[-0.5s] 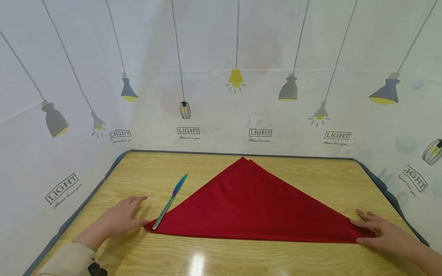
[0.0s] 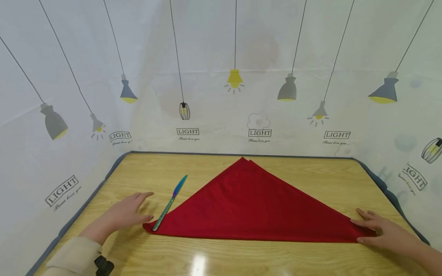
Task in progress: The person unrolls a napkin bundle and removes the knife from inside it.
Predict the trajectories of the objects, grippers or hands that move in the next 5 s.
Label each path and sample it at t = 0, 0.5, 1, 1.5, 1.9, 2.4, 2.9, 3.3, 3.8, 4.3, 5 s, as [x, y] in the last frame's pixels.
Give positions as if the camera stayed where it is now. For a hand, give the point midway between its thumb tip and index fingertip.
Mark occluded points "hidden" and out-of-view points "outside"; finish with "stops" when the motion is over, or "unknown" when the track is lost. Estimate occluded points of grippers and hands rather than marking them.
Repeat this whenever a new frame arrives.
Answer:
iridescent table knife: [171, 202] [171, 202] [171, 202] [171, 202] [171, 202] [171, 202] [172, 202] [172, 202] [173, 202] [174, 201] [179, 188]
left hand: [159, 202] [167, 194] [174, 192] [177, 192] [177, 193] [178, 193] [178, 194] [179, 195] [181, 195] [180, 197] [183, 182]

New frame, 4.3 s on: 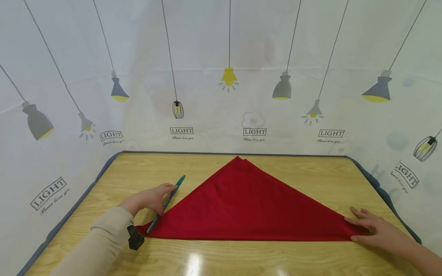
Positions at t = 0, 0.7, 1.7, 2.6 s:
iridescent table knife: [167, 202] [172, 189] [175, 182] [174, 182]
left hand: [174, 198] [177, 183] [179, 176] [180, 177]

